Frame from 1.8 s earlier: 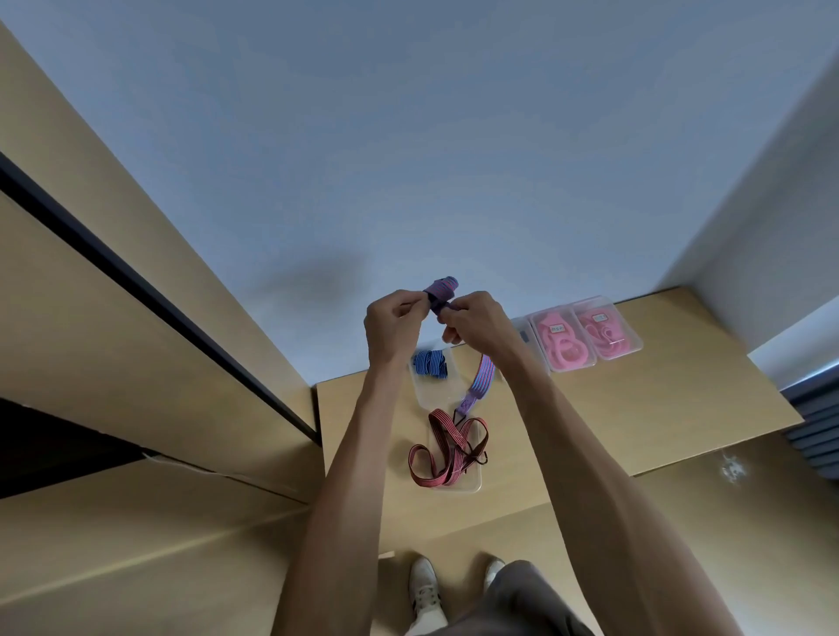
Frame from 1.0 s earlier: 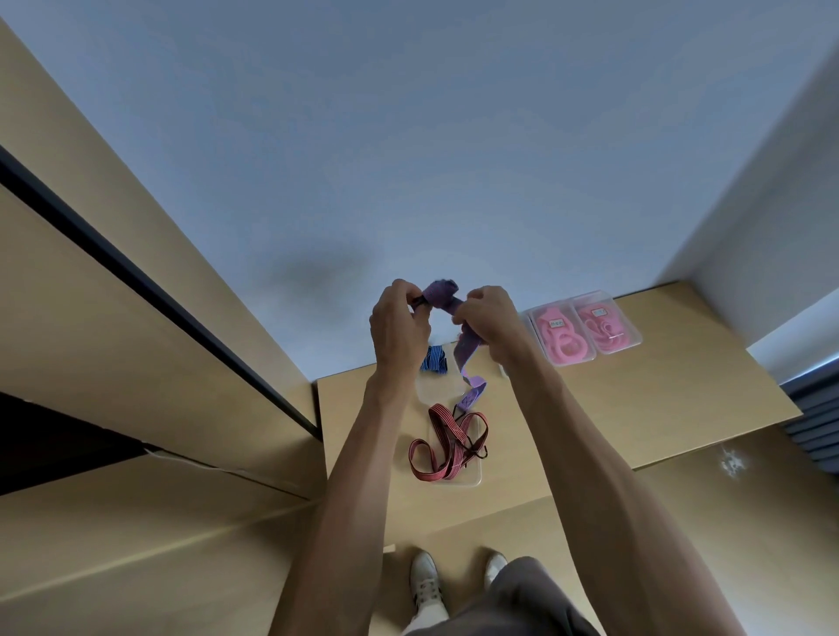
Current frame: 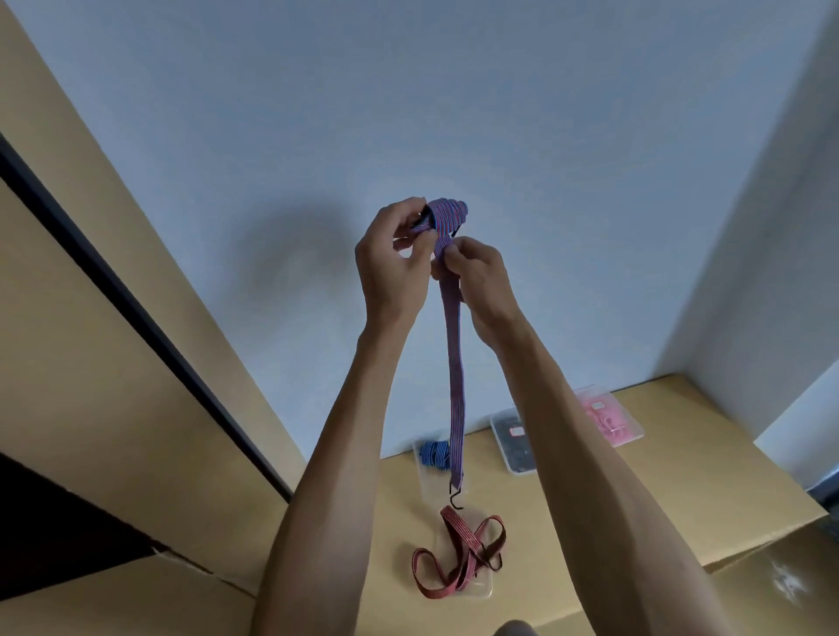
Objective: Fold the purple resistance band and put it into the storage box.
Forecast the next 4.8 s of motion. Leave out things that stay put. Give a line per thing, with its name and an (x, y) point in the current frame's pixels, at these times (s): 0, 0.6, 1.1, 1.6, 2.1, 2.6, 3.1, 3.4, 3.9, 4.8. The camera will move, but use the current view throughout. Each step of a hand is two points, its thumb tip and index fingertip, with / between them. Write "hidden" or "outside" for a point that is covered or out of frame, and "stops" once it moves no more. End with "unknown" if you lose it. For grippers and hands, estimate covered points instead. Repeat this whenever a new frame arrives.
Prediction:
purple striped resistance band: (447, 220) (430, 356) (433, 365) (411, 367) (409, 376) (430, 411) (442, 388) (420, 376) (413, 368) (407, 361)
left hand: (420, 238)/(419, 209) (405, 347)/(430, 342) (418, 378)/(412, 356) (398, 377)/(399, 357) (398, 383)/(404, 369) (407, 419)/(426, 396) (426, 390)/(416, 366) (409, 388)/(400, 376) (402, 384)/(396, 373) (394, 373)/(395, 362)
right hand: (450, 258)/(440, 270) (439, 343)/(437, 343) (438, 369)/(421, 365) (427, 392)/(426, 401) (416, 399)/(424, 381) (438, 389)/(431, 387) (432, 380)/(429, 377) (424, 396)/(427, 398) (434, 393)/(434, 408) (445, 406)/(436, 395)

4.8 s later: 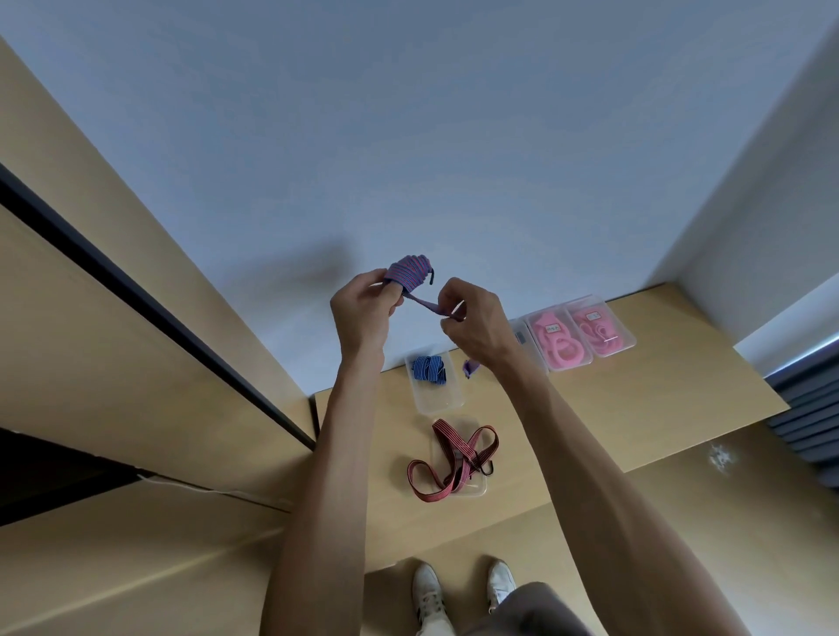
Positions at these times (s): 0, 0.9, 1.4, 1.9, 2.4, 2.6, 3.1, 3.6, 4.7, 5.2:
purple striped resistance band: (409, 274) (427, 278) (440, 320) (459, 296) (415, 315) (424, 327) (433, 329) (416, 347) (464, 319) (469, 309)
left hand: (394, 289)/(395, 276) (411, 295)/(413, 276) (417, 319)/(432, 310) (442, 314)/(449, 293) (397, 318)/(402, 310) (405, 329)/(415, 318) (418, 337)/(431, 319) (398, 350)/(408, 338) (447, 320)/(456, 313) (454, 309)/(459, 300)
right hand: (454, 325)/(445, 314) (441, 304)/(436, 301) (471, 313)/(449, 304) (468, 317)/(456, 319) (450, 340)/(443, 339) (450, 315)/(442, 315) (438, 304)/(434, 320) (456, 298)/(452, 324) (504, 311)/(482, 310) (471, 274)/(471, 289)

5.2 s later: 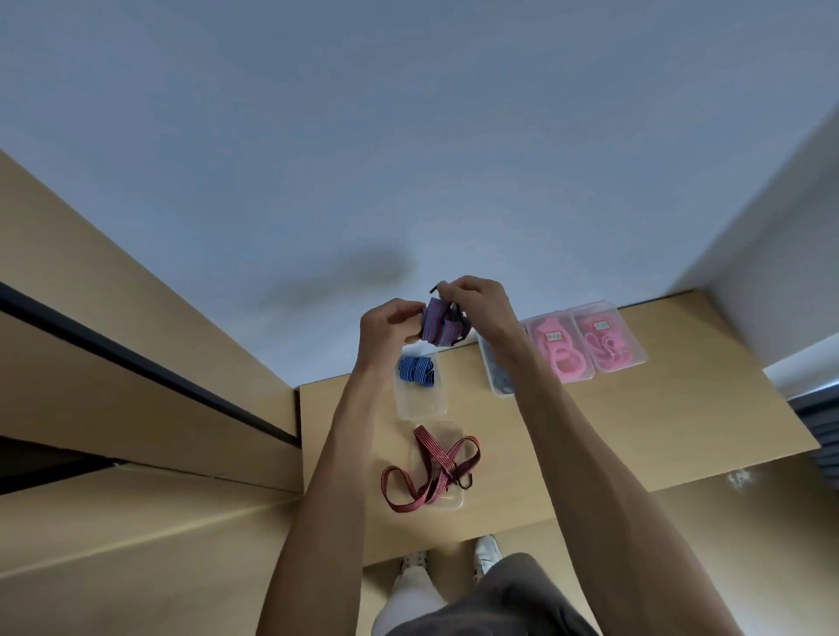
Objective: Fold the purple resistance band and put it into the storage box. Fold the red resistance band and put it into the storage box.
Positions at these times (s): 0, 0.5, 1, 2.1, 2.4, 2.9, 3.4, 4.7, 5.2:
purple striped resistance band: (443, 323) (413, 365) (416, 397) stops
red striped resistance band: (435, 468) (435, 468) (435, 468) (432, 473) (430, 443) (416, 318) (407, 286) (363, 361) (407, 311)
left hand: (423, 324)/(427, 315) (411, 376)/(406, 362) (406, 406)/(409, 400) (422, 461)/(426, 463) (423, 416)/(436, 412) (422, 231)/(428, 219) (446, 338)/(450, 356) (375, 310)/(362, 264) (387, 280)/(383, 273)
right hand: (442, 287)/(442, 303) (413, 339)/(418, 348) (421, 382)/(423, 384) (448, 457)/(447, 455) (435, 413)/(430, 405) (399, 285)/(389, 281) (356, 222)/(353, 225) (360, 224)/(354, 252) (415, 290)/(403, 284)

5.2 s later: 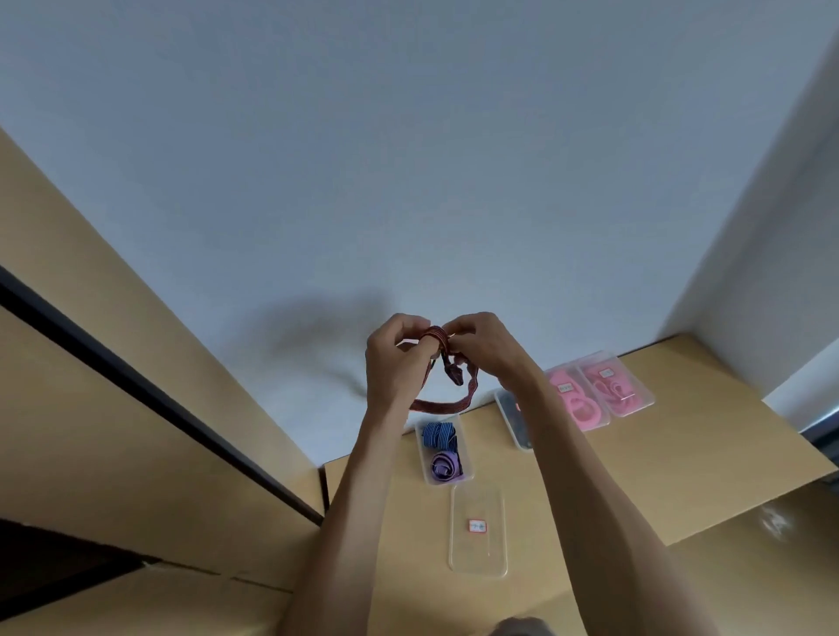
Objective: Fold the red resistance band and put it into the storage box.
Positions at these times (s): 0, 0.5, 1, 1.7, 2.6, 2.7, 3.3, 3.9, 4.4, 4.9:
red striped resistance band: (450, 365) (454, 389) (453, 355) (431, 348) (423, 348) (432, 343) (422, 383) (428, 395) (431, 389) (433, 354)
left hand: (433, 339)/(430, 332) (410, 329)/(413, 313) (421, 343)/(423, 326) (419, 332)/(424, 327) (419, 321)/(437, 330) (430, 333)/(442, 333) (407, 324)/(417, 325) (426, 321)/(428, 322) (414, 316)/(413, 305) (414, 345)/(431, 353)
right hand: (452, 346)/(441, 342) (468, 303)/(470, 318) (448, 316)/(453, 319) (428, 310)/(434, 313) (434, 292)/(425, 299) (439, 289)/(432, 297) (462, 299)/(454, 306) (448, 359)/(439, 346) (426, 373)/(433, 381) (444, 344)/(436, 342)

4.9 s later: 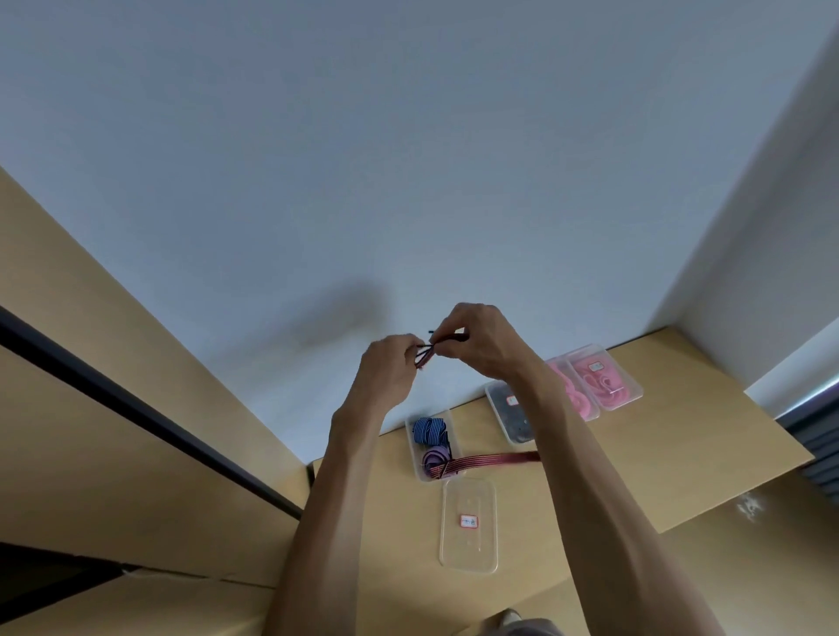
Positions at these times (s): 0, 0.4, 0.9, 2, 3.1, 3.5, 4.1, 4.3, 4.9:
red striped resistance band: (427, 353) (441, 358) (429, 321) (417, 347) (445, 351) (444, 322) (434, 355) (428, 358) (412, 313)
left hand: (407, 344)/(425, 351) (432, 354)/(443, 361) (410, 326)/(412, 322) (402, 351)/(407, 348) (420, 353)/(436, 338) (426, 334)/(432, 320) (402, 350)/(418, 344) (406, 361)/(418, 350) (399, 323)/(408, 309)
right hand: (439, 343)/(431, 341) (441, 332)/(443, 333) (437, 326)/(434, 332) (432, 352)/(426, 345) (443, 326)/(444, 327) (450, 336)/(429, 336) (434, 325)/(424, 323) (424, 323)/(414, 329) (423, 317)/(422, 339)

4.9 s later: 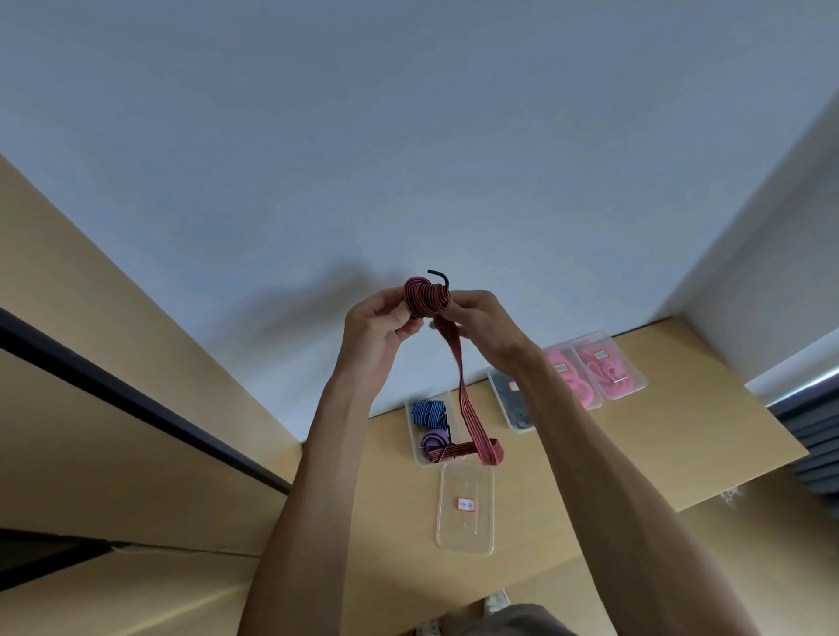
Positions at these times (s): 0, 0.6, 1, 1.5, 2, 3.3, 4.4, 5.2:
red striped resistance band: (426, 296) (435, 283) (427, 284) (413, 280) (403, 269) (428, 286) (445, 332) (443, 280)
left hand: (411, 306)/(422, 292) (418, 293)/(424, 279) (403, 295)/(408, 279) (403, 293)/(404, 294) (394, 283)/(394, 282) (412, 300)/(416, 288) (413, 325)/(436, 319) (425, 288)/(428, 283)
right hand: (437, 301)/(434, 325) (447, 286)/(436, 298) (434, 305)/(430, 312) (441, 305)/(432, 315) (430, 315)/(440, 304) (440, 296)/(426, 308) (468, 310)/(449, 307) (460, 280)/(440, 297)

